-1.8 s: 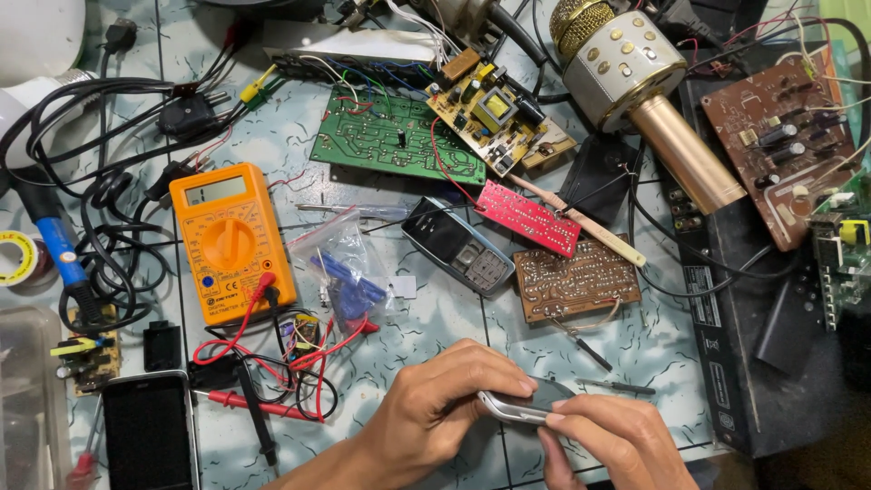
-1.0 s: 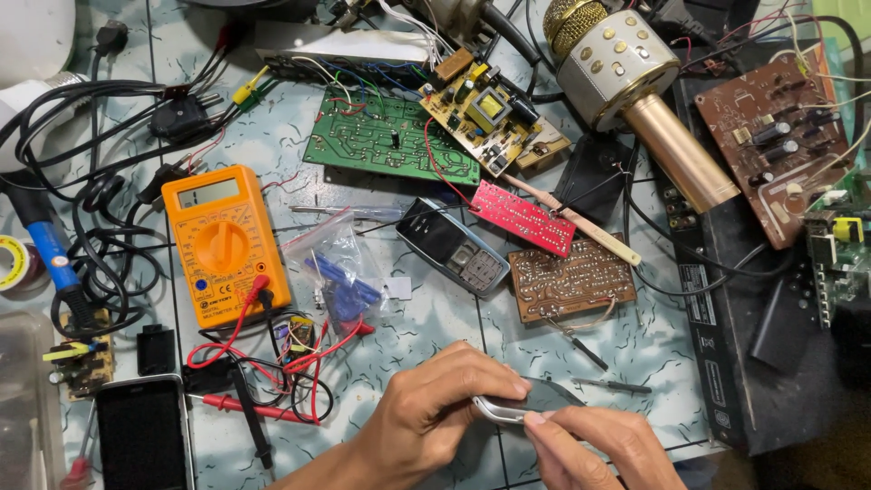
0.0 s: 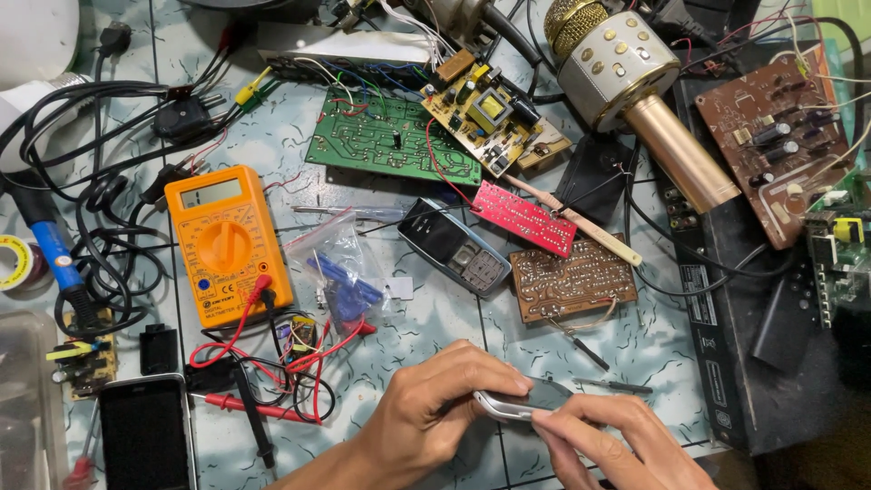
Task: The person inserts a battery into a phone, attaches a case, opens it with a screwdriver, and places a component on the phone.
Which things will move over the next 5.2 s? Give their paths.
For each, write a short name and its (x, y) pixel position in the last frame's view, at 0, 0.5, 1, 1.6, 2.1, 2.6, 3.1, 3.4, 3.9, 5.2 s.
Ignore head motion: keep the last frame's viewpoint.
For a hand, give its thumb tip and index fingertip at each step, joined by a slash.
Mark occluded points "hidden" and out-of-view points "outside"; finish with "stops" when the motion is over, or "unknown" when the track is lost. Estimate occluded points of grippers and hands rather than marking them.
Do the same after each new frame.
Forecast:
white smartphone: (525, 400) (525, 402) (526, 401) (527, 403) (526, 402) (528, 402) (530, 388) (519, 361) (500, 342) (490, 312)
small black screwdriver: (614, 385) (614, 385) (614, 385) (614, 385) (614, 385) (614, 385) (614, 385) (614, 385) (614, 385) (634, 389)
tiny white phone button component: hidden hidden hidden hidden hidden hidden (622, 388) hidden hidden (569, 387)
left hand: (485, 388)/(522, 391) (491, 389)/(521, 392) (488, 390)/(521, 393) (496, 391)/(524, 396) (489, 392)/(522, 393) (492, 393)/(524, 393) (491, 375)/(510, 365) (476, 355)/(487, 335) (448, 328)/(456, 304) (441, 299)/(470, 281)
right hand: (555, 413)/(534, 405) (561, 415)/(540, 410) (553, 406)/(537, 402) (568, 404)/(542, 405) (559, 404)/(537, 404) (565, 404)/(542, 403) (630, 393)/(629, 392) (597, 389)/(598, 382) (623, 399)/(620, 380) (634, 399)/(639, 376)

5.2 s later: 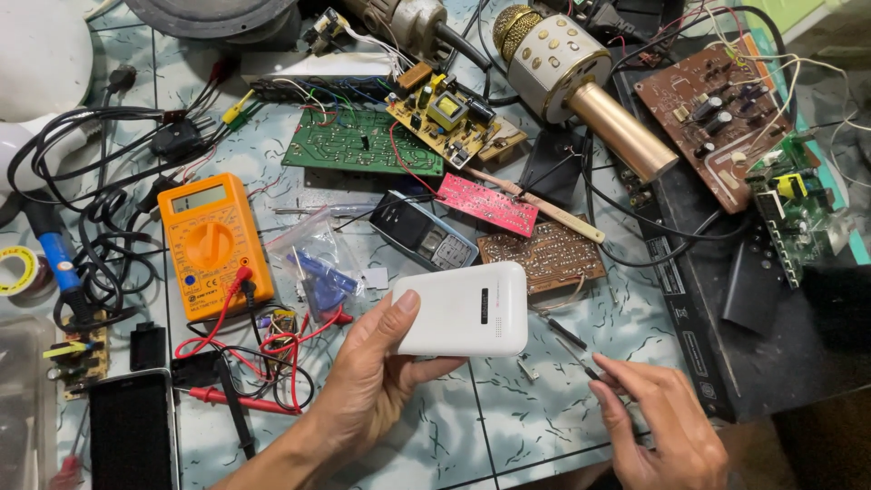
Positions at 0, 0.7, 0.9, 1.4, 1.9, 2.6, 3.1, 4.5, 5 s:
white smartphone: (459, 312) (463, 315) (464, 317) (465, 319) (468, 325) (465, 327) (473, 336) (481, 345) (484, 349)
small black screwdriver: (588, 369) (584, 397) (582, 396) (580, 390) (583, 390) (578, 393) (580, 402) (598, 366) (592, 364)
left hand: (409, 298)/(442, 287) (416, 302)/(438, 289) (417, 304)/(439, 290) (419, 305)/(438, 290) (420, 311)/(436, 297) (424, 317)/(435, 304) (430, 320)/(438, 269) (418, 323)/(465, 329) (434, 338)/(475, 330)
right hand: (593, 381)/(596, 359) (590, 403)/(585, 386) (590, 401)/(584, 386) (596, 400)/(581, 380) (611, 400)/(605, 372) (598, 398)/(585, 384) (599, 408)/(579, 392) (525, 371)/(556, 335) (528, 371)/(561, 340)

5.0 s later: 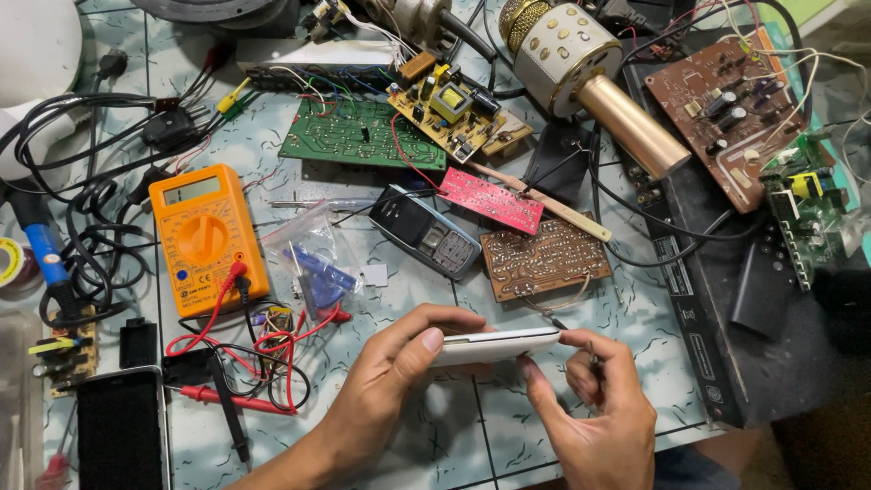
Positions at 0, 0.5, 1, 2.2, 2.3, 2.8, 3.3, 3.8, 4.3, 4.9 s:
white smartphone: (487, 346) (493, 357) (491, 370) (471, 319) (470, 317) (474, 324) (475, 325) (478, 340) (484, 353) (483, 355)
small black screwdriver: (596, 362) (598, 372) (607, 385) (587, 367) (581, 358) (553, 363) (561, 369) (561, 369) hidden hidden
tiny white phone button component: (555, 371) (555, 371) (555, 371) (555, 371) (555, 371) (565, 365) (574, 360) (581, 360) (456, 371) (381, 383)
left hand: (438, 335)/(478, 326) (441, 348)/(483, 325) (462, 376)/(509, 348) (432, 341)/(488, 313) (431, 340)/(486, 313) (435, 350)/(487, 316) (434, 352)/(485, 315) (440, 366)/(494, 329) (452, 381)/(497, 338) (452, 385)/(493, 343)
right hand: (532, 368)/(565, 337) (537, 377)/(572, 353) (555, 394)/(578, 374) (582, 381)/(585, 333) (583, 374)/(579, 333) (536, 385)/(553, 379) (597, 376)/(590, 374) (616, 367)/(602, 359) (534, 383)/(523, 360) (501, 379)/(486, 367)

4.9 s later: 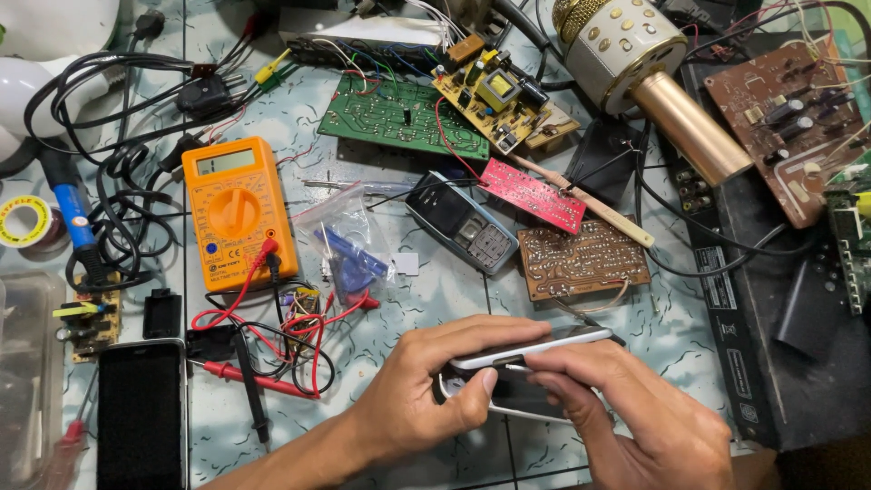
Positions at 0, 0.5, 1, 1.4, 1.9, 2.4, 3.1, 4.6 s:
white smartphone: (528, 348) (526, 351) (513, 356) (514, 359) (512, 362) (512, 362) (509, 364) (512, 373)
tiny white phone button component: (517, 367) (509, 366) (502, 370) (504, 373) (501, 377) (500, 375) (499, 375) (515, 380)
right hand: (545, 374)/(529, 362) (527, 371)/(525, 359) (525, 379)/(519, 361) (528, 372)/(524, 363) (520, 376)/(521, 367) (519, 377)/(521, 363) (518, 381)/(520, 367) (532, 382)/(531, 357)

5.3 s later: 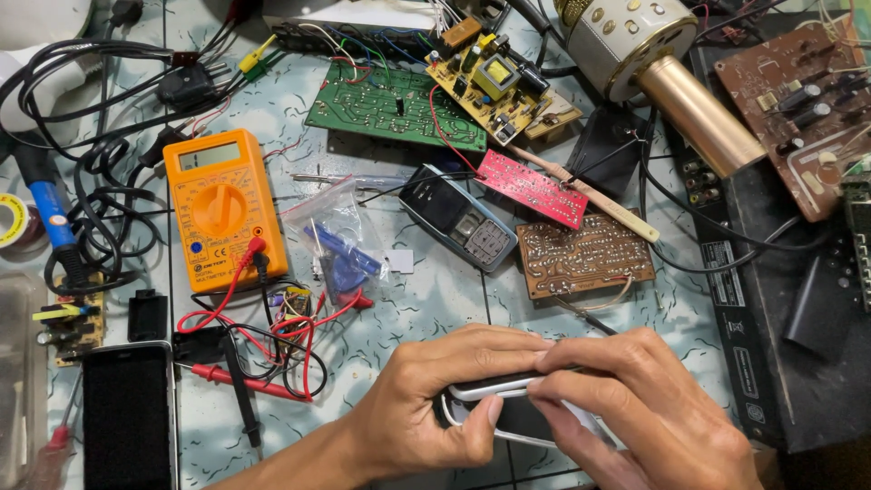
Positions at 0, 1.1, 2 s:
white smartphone: (514, 382) (508, 379) (493, 373)
left hand: (504, 400)/(546, 362) (504, 388)/(540, 356) (497, 384)/(531, 351)
right hand: (533, 397)/(541, 386) (530, 383)/(523, 365) (519, 374)/(516, 363)

